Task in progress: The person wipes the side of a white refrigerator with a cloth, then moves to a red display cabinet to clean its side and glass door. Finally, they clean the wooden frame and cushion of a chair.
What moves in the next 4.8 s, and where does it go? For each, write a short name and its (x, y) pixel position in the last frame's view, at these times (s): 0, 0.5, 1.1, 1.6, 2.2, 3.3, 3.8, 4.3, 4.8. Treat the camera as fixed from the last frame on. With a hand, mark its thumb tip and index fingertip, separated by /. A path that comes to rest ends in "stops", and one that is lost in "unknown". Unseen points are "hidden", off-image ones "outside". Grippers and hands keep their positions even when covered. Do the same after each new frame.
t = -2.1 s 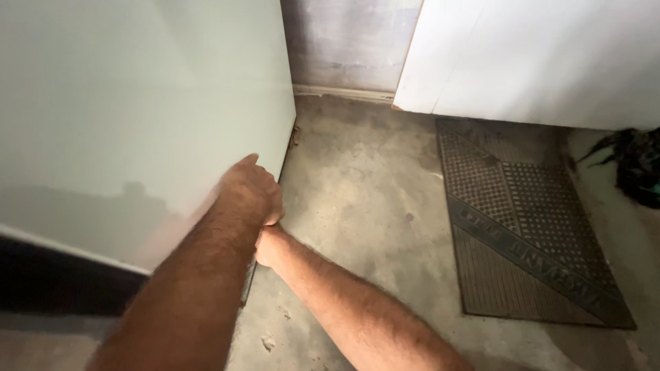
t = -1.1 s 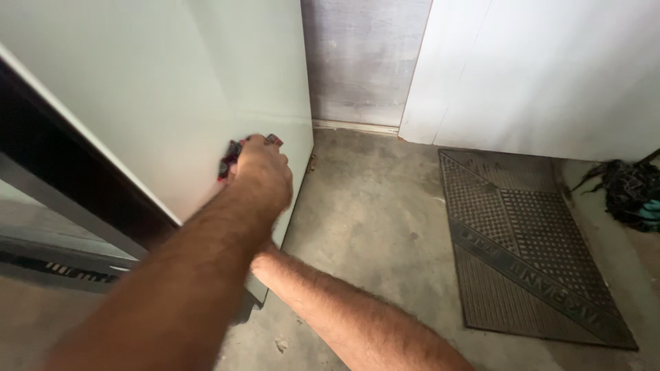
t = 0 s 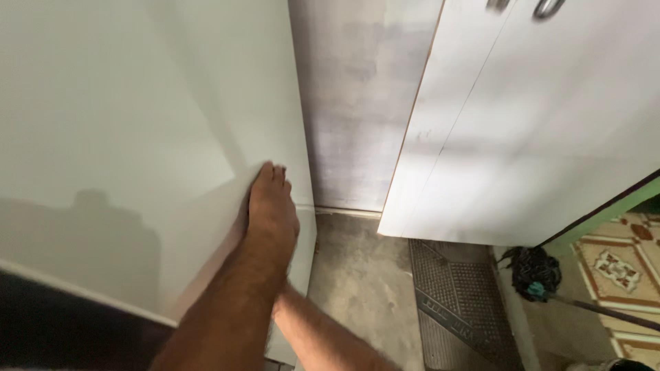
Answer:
dark red plaid cloth: hidden outside hidden (241, 164) (271, 153) outside (189, 141) outside hidden
left hand: (283, 233)/(287, 200) outside unknown
right hand: (222, 252)/(231, 234) outside outside (173, 244)/(194, 235) (206, 249)/(217, 242) (203, 116)/(217, 121) (172, 184)/(202, 173) outside unknown

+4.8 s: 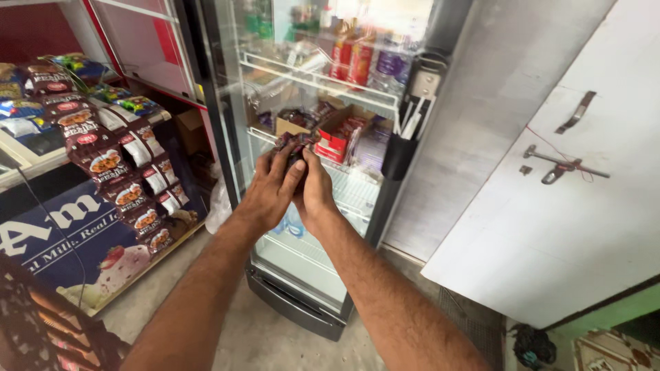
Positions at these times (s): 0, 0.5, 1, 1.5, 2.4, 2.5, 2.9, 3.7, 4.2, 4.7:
dark red plaid cloth: (293, 147) (215, 107) (158, 56) (159, 16) outside outside outside outside outside outside
left hand: (299, 165)/(288, 141) (201, 130)/(199, 112) (160, 91)/(157, 81) (174, 51)/(171, 39) (246, 28)/(248, 15) (256, 30)/(259, 17) (248, 11)/outside outside outside outside
right hand: (308, 149)/(287, 151) (209, 123)/(208, 106) (150, 82)/(144, 69) (160, 47)/(162, 43) (188, 11)/(200, 6) (189, 9)/(199, 5) outside outside outside outside

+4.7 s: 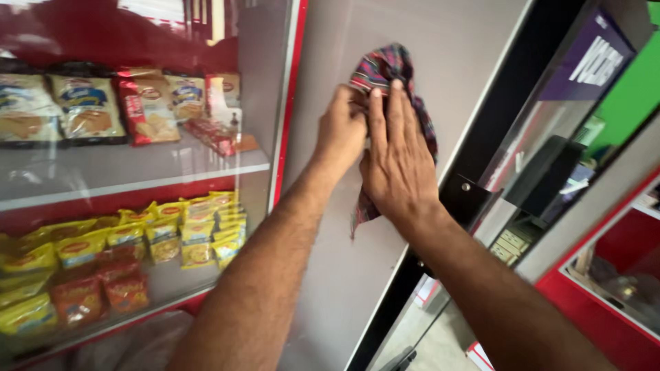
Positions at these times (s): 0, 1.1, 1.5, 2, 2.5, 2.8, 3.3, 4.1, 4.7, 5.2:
dark red plaid cloth: (390, 88) outside (337, 41) (319, 112) (333, 111) (374, 60) (354, 127) (367, 130) (321, 190) (295, 230)
left hand: (363, 98)/(362, 88) (404, 21)/outside (338, 56)/(315, 29) (323, 126)/(302, 104) (359, 128)/(328, 98) (405, 75)/(366, 30) (356, 133)/(336, 114) (363, 146)/(349, 136) (318, 208)/(296, 191) (288, 246)/(286, 236)
right hand: (368, 154)/(377, 97) (366, 67)/(355, 1) (332, 83)/(316, 39) (308, 154)/(297, 117) (342, 160)/(330, 120) (357, 109)/(352, 57) (365, 174)/(354, 146) (364, 170)/(355, 135) (314, 218)/(300, 187) (296, 255)/(281, 229)

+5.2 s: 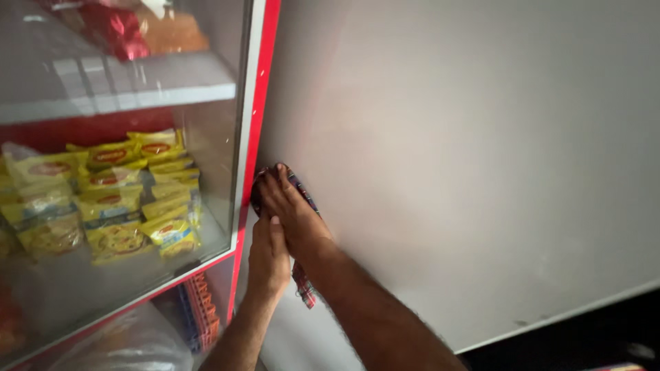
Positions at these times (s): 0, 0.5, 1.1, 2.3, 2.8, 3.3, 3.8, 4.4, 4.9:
dark red plaid cloth: (284, 196) (268, 241) (283, 228) (341, 266) (334, 260) (367, 260) (289, 278) (264, 236) (249, 282)
left hand: (275, 221)/(269, 203) (258, 259)/(263, 256) (280, 236)/(267, 226) (347, 271)/(312, 235) (343, 269)/(308, 236) (372, 272)/(345, 232) (292, 279)/(274, 257) (256, 249)/(241, 231) (249, 293)/(240, 277)
right hand: (286, 233)/(262, 195) (272, 274)/(248, 246) (289, 262)/(264, 224) (334, 292)/(311, 250) (332, 296)/(304, 253) (351, 298)/(338, 248) (298, 310)/(269, 275) (264, 258)/(234, 231) (260, 305)/(235, 282)

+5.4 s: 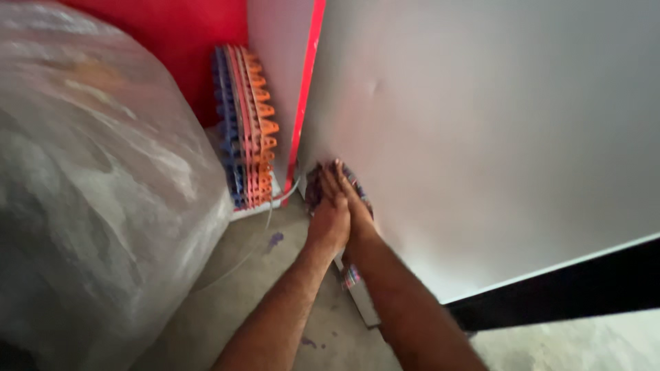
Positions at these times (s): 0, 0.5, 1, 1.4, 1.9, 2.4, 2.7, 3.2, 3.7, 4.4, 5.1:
dark red plaid cloth: (337, 192) (339, 103) (334, 249) (364, 110) (390, 165) (420, 187) (365, 220) (324, 197) (333, 109) hidden hidden
left hand: (340, 192)/(330, 186) (351, 120)/(329, 106) (353, 232)/(333, 221) (386, 113)/(352, 115) (412, 173)/(380, 154) (453, 217)/(413, 178) (377, 230)/(360, 213) (343, 224)/(329, 196) (355, 120)/(346, 102) unknown
right hand: (362, 220)/(322, 188) (344, 153)/(320, 108) (346, 218)/(338, 202) (383, 188)/(349, 131) (411, 236)/(384, 175) (455, 281)/(412, 205) (393, 277)/(361, 227) (334, 228)/(312, 186) (350, 153)/(334, 110) unknown

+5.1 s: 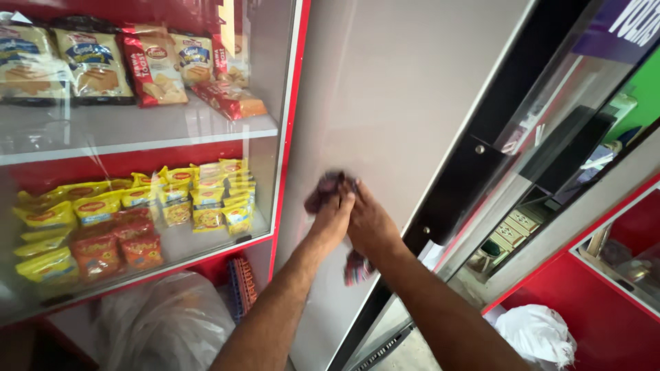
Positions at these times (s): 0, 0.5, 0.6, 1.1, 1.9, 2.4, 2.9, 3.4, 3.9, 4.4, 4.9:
dark red plaid cloth: (334, 196) (378, 57) (391, 16) (389, 42) (470, 48) (567, 106) outside outside outside outside outside
left hand: (352, 193)/(345, 185) (374, 112)/(387, 98) (405, 96)/(408, 74) (416, 93)/(407, 64) (446, 51)/(454, 46) (558, 103)/(549, 102) (631, 190)/(622, 176) outside outside outside outside
right hand: (347, 226)/(338, 195) (388, 99)/(388, 68) (404, 72)/(407, 30) (417, 71)/(422, 44) (497, 36)/(500, 8) (586, 124)/(551, 109) outside outside outside outside outside

